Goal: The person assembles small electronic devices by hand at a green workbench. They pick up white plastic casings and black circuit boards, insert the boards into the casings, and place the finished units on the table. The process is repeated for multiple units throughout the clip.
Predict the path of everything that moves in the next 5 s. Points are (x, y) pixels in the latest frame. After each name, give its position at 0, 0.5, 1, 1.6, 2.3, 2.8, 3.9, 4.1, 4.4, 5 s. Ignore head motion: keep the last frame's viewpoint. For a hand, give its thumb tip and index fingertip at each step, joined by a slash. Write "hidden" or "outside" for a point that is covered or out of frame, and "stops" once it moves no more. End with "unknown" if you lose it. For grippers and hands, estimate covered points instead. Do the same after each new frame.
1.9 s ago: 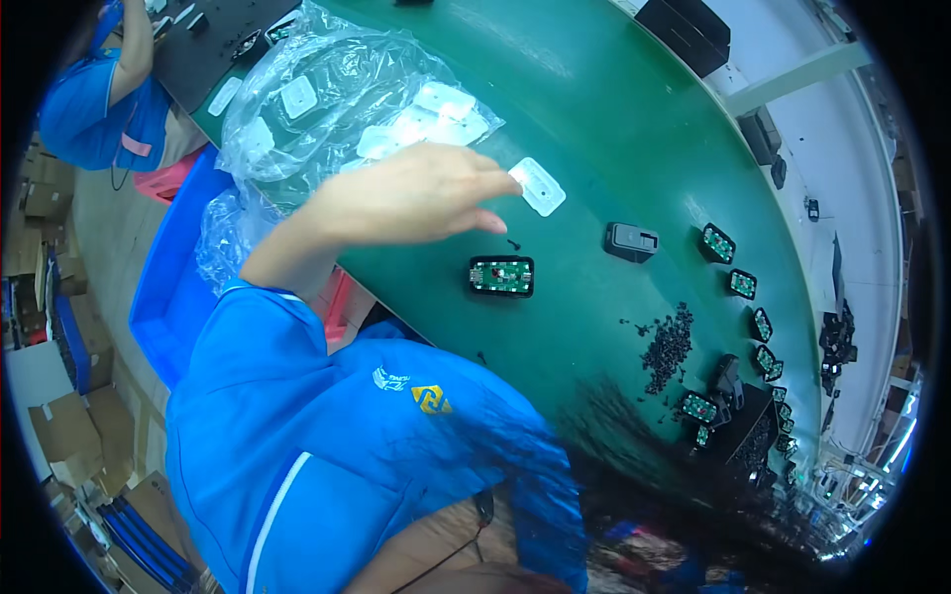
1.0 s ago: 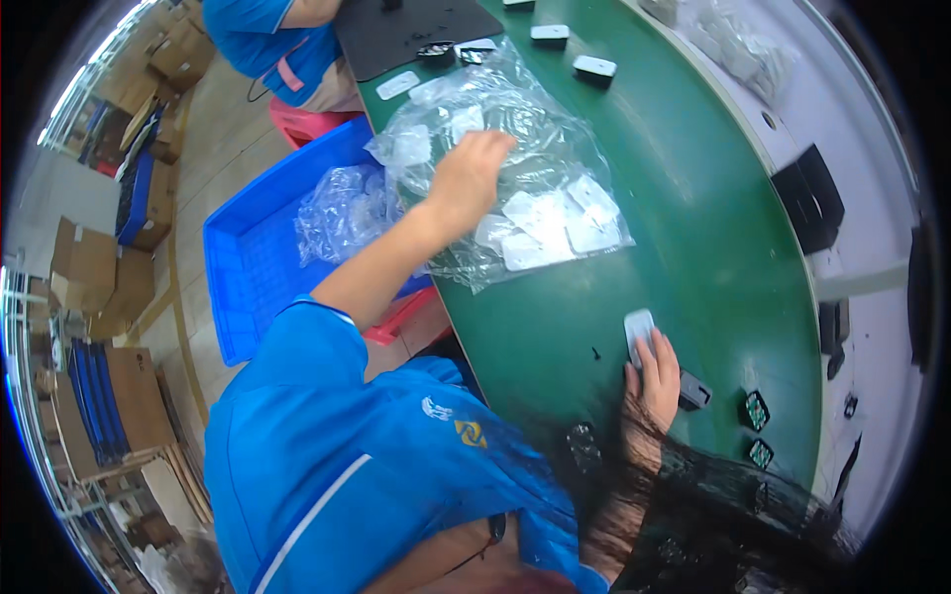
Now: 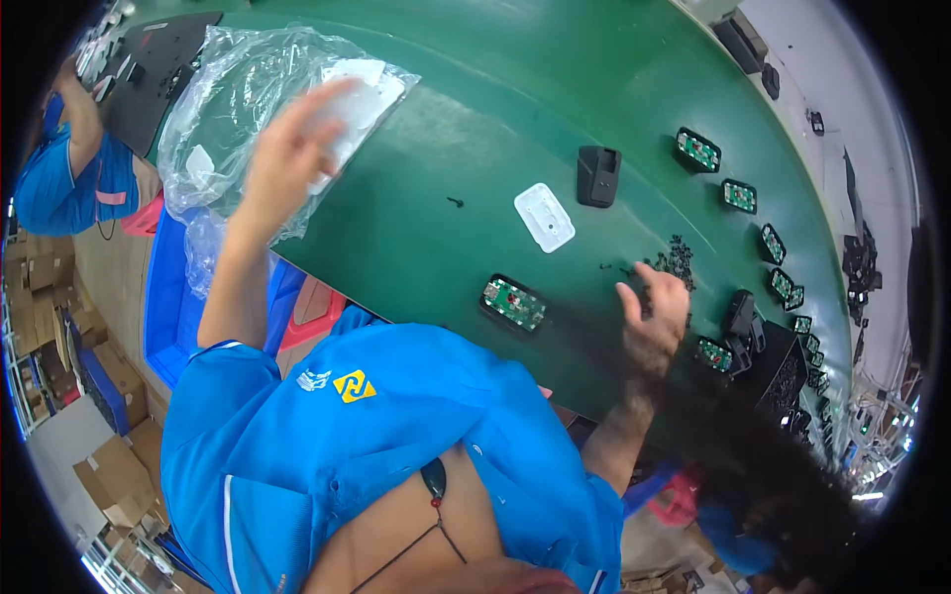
black casing with circuit board: (597, 175) (597, 175) (597, 175) (597, 175) (597, 175) (597, 175) (597, 175) (612, 181) (630, 187) (618, 169)
white plastic cover: (368, 130) (561, 208) (557, 194) (547, 211) (568, 210) (572, 213) (555, 197) (528, 165) (515, 165) (575, 158)
small black plastic pin: hidden (646, 266) (573, 224) (560, 239) (563, 222) hidden (552, 191) hidden hidden hidden
left hand: (334, 128)/(350, 85) (557, 227)/(569, 226) (548, 239)/(565, 215) (544, 243)/(552, 243) (545, 230)/(553, 217) (552, 228)/(560, 213) (530, 168)/(538, 165) (514, 138)/(520, 135) (522, 141)/(517, 119) (532, 164)/(537, 120)
right hand: (627, 287)/(641, 271) (639, 275)/(644, 272) (574, 232)/(580, 223) (566, 244)/(571, 229) (562, 232)/(577, 229) (559, 230)/(573, 229) (578, 214)/(591, 187) (651, 196)/(626, 152) (645, 207)/(651, 168) (632, 195)/(645, 159)

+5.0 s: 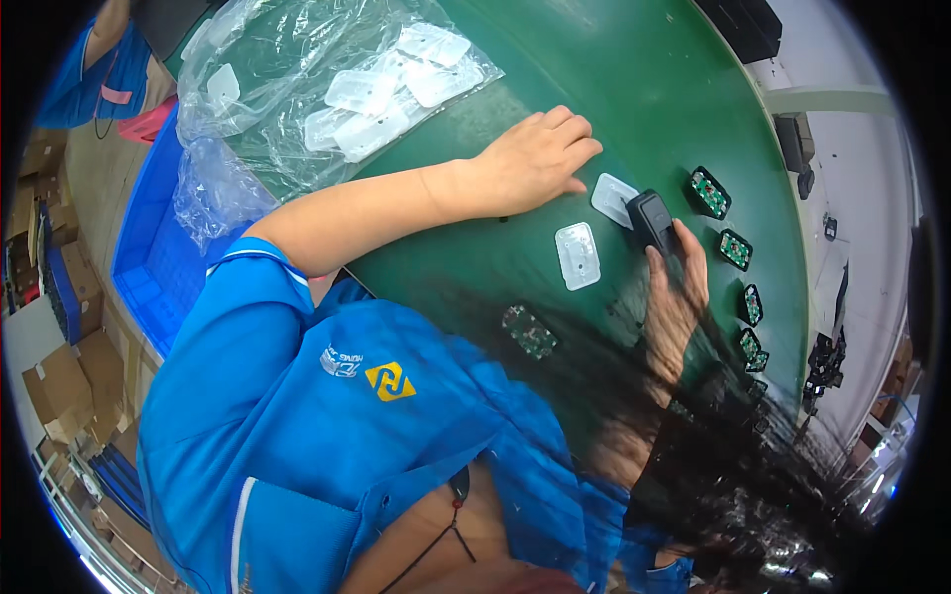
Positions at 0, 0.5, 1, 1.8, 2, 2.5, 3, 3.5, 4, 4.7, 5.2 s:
black casing with circuit board: (652, 224) (642, 209) (613, 208) (635, 200) (621, 117) (611, 94) (592, 59) stops
white plastic cover: (617, 200) (608, 214) (616, 202) (630, 182) (628, 99) (609, 69) (591, 46) stops
white plastic cover: hidden hidden hidden hidden hidden hidden hidden hidden (339, 21) (594, 213) (589, 213)
clear plastic bag of white covers: (324, 89) (324, 89) (324, 89) (324, 89) (324, 89) (324, 89) (302, 61) (310, 66) (317, 82) (342, 85) (342, 85)
left hand: (573, 190)/(594, 152) (585, 205)/(617, 180) (560, 178)/(614, 194) (603, 183)/(629, 163) (605, 87)/(592, 83) (586, 65)/(569, 41) (354, 33)/(361, 24) (407, 38)/(424, 15) (356, 25)/outside (600, 244)/(616, 233) (586, 247)/(588, 231)
right hand: (656, 251)/(679, 224) (650, 239)/(669, 210) (622, 241)/(640, 208) (647, 215)/(659, 194) (716, 283)/(725, 274) (665, 308)/(671, 310) (679, 316)/(684, 313) (678, 336)/(678, 334) (675, 326)/(676, 311) (646, 268)/(654, 263) (594, 238)/(601, 233)

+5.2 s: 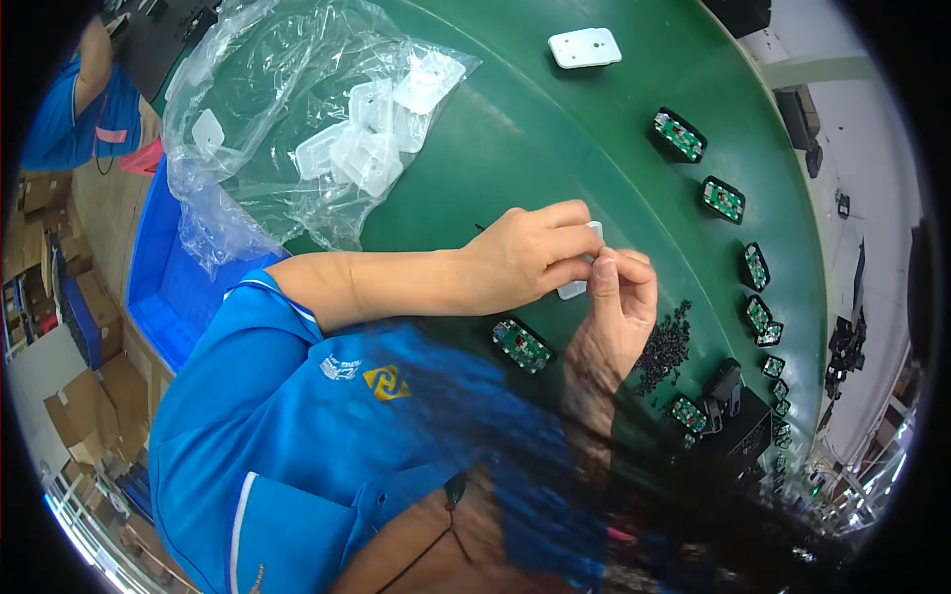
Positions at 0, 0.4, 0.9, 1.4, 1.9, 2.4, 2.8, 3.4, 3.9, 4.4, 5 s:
white plastic cover: (591, 236) (591, 254) (606, 264) (601, 282) (618, 266) (621, 262) (627, 266) (630, 259) (628, 274) (627, 284) (621, 306)
small black plastic pin: (597, 255) (607, 272) (611, 281) (645, 287) (663, 259) (611, 275) (615, 277) (615, 277) (615, 278) (622, 290) hidden
left hand: (589, 273)/(592, 256) (584, 286)/(593, 272) (588, 264)/(619, 234) (592, 265)/(604, 248) (600, 288)/(610, 276) (596, 273)/(605, 262) (596, 279)/(608, 265) (595, 264)/(604, 254) (597, 286)/(608, 273) (610, 289)/(610, 288) (607, 309)/(606, 303)
right hand: (598, 263)/(605, 258) (609, 284)/(609, 273) (606, 296)/(615, 294) (643, 299)/(651, 296) (658, 274)/(668, 274) (614, 286)/(627, 287) (617, 287)/(632, 289) (615, 278)/(628, 281) (610, 286)/(625, 292) (640, 313)/(651, 310) (617, 313)/(638, 304)

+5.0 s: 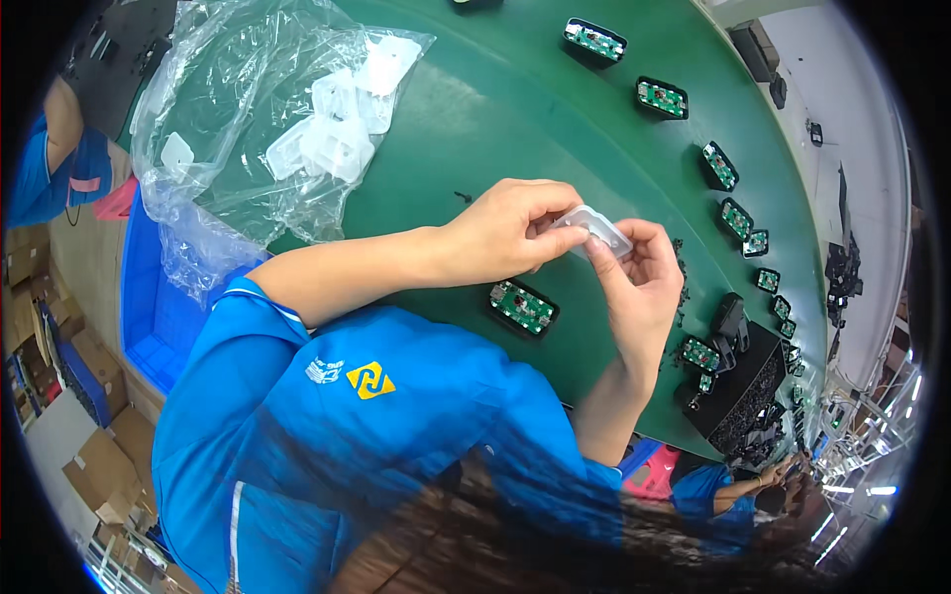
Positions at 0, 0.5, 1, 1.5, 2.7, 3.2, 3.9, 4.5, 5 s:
white plastic cover: (593, 233) (593, 238) (590, 195) (527, 125) hidden hidden (582, 42) (559, 22) (559, 22)
black casing with circuit board: (594, 42) (594, 42) (594, 42) (592, 34) (564, 142) (574, 100) (582, 62) (561, 41) (561, 41)
small black plastic pin: hidden hidden (588, 185) (528, 112) hidden hidden hidden hidden hidden
left hand: (579, 236)/(578, 234) (585, 237)/(574, 243) (572, 168)/(584, 165) (524, 97)/(527, 84) (506, 134)/(561, 118) (533, 160)/(564, 123) (573, 33)/(555, 39) (490, 0)/outside (548, 240)/(576, 233)
right hand: (590, 240)/(610, 230) (598, 244)/(607, 223) (590, 199)/(604, 192) (594, 53)/(601, 23) (590, 161)/(588, 126) (594, 162)/(589, 131) (694, 212)/(688, 198) (662, 282)/(671, 275) (660, 282)/(661, 283)

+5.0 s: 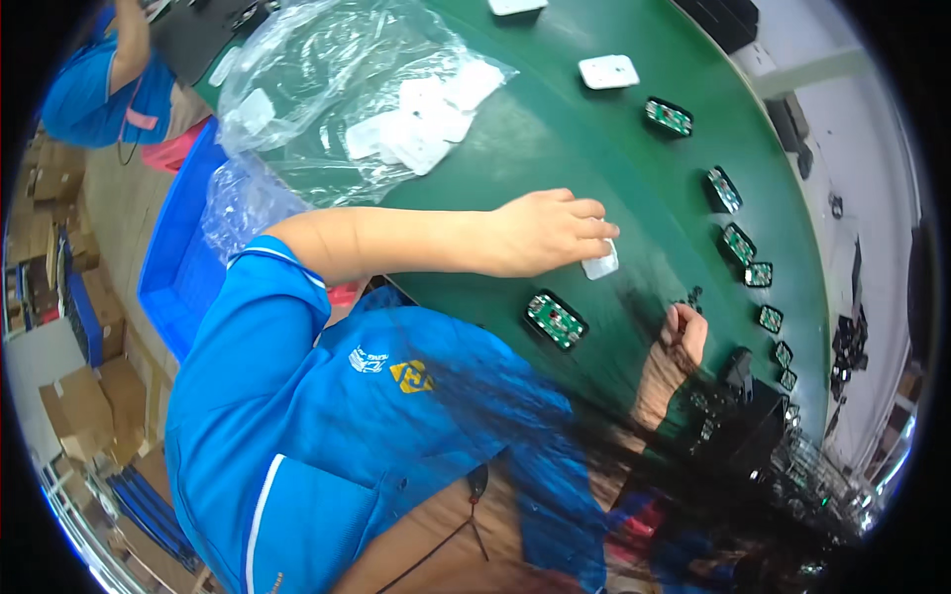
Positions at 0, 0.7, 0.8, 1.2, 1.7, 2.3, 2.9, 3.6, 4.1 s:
white plastic cover: (599, 252) (586, 281) (583, 277) (571, 266) (603, 272) (618, 275) (616, 272) (620, 270) (604, 279)
left hand: (574, 251)/(599, 247) (601, 274)/(623, 269) (600, 266)/(619, 265) (594, 253)/(605, 251) (595, 260)/(597, 261) (600, 272)/(605, 272) (599, 271)/(608, 269) (609, 272)/(605, 267) (602, 274)/(596, 268)
right hand: (670, 312)/(671, 314) (623, 274)/(618, 283) (615, 268)/(611, 279) (614, 281)/(623, 281) (621, 298)/(628, 297) (607, 288)/(617, 291) (611, 286)/(614, 294) (615, 286)/(623, 290) (601, 286)/(614, 285)

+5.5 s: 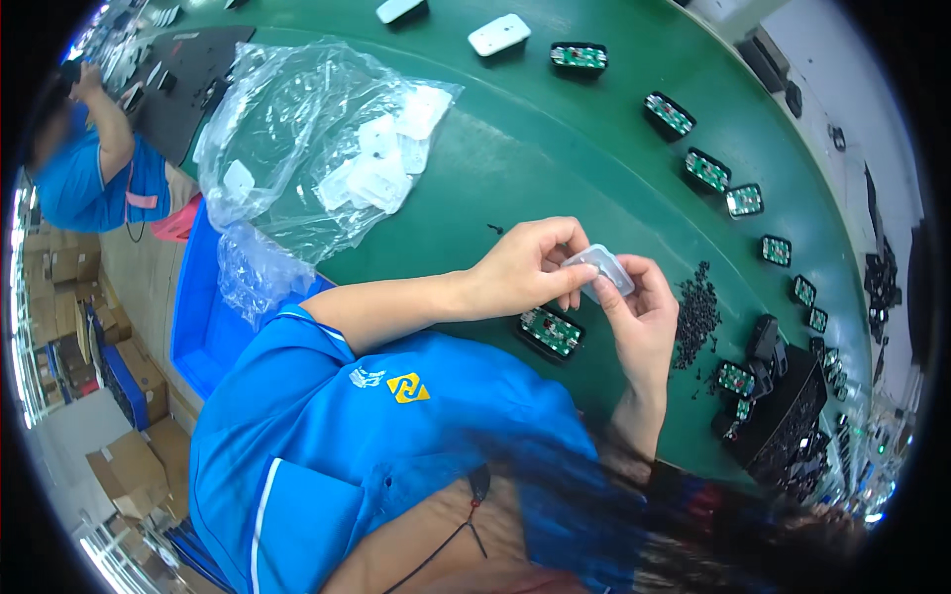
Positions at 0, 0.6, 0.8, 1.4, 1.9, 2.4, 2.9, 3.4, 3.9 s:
white plastic cover: (599, 275) (531, 154) (525, 166) (556, 183) (568, 163) (580, 143) (590, 124) (566, 73) (541, 65)
black casing with circuit board: (578, 56) (578, 56) (567, 57) (626, 192) (560, 184) (563, 190) (600, 147) (576, 92) (545, 83)
black casing with circuit board: (669, 114) (669, 114) (669, 114) (669, 114) (669, 114) (669, 114) (669, 114) (652, 98) (600, 208)
left hand: (592, 273)/(586, 268) (518, 137)/(522, 134) (532, 143)/(532, 135) (541, 190)/(559, 172) (520, 180)/(556, 153) (522, 202)/(559, 175) (581, 143)/(571, 117) (562, 77)/(536, 91) (584, 221)/(596, 174)
right hand: (599, 278)/(606, 266) (579, 118)/(598, 89) (571, 74)/(566, 42) (635, 207)/(645, 181) (587, 205)/(580, 170) (584, 212)/(571, 178) (635, 139)/(636, 125) (651, 110)/(662, 77) (595, 253)/(626, 202)

